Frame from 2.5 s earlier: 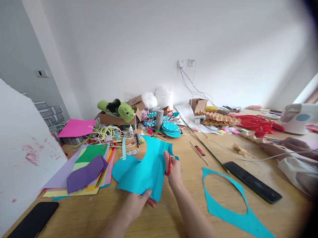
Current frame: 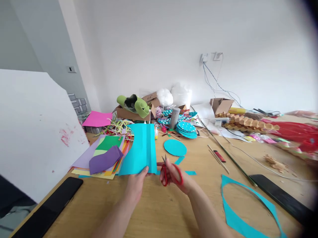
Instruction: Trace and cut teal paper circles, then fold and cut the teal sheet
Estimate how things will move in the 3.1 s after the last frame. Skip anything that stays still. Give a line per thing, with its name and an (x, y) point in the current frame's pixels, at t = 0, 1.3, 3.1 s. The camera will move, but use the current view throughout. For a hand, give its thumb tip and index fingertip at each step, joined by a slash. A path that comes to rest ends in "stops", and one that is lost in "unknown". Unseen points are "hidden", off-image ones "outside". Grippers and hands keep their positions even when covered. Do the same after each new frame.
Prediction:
teal paper sheet: (140, 150) (132, 149) (132, 152)
red-handled scissors: (170, 172) (152, 182) (154, 182)
left hand: (149, 165)/(148, 162) (143, 162)/(147, 165) (146, 164)/(144, 162)
right hand: (166, 158)/(157, 168) (143, 175)/(148, 187) (143, 174)/(150, 184)

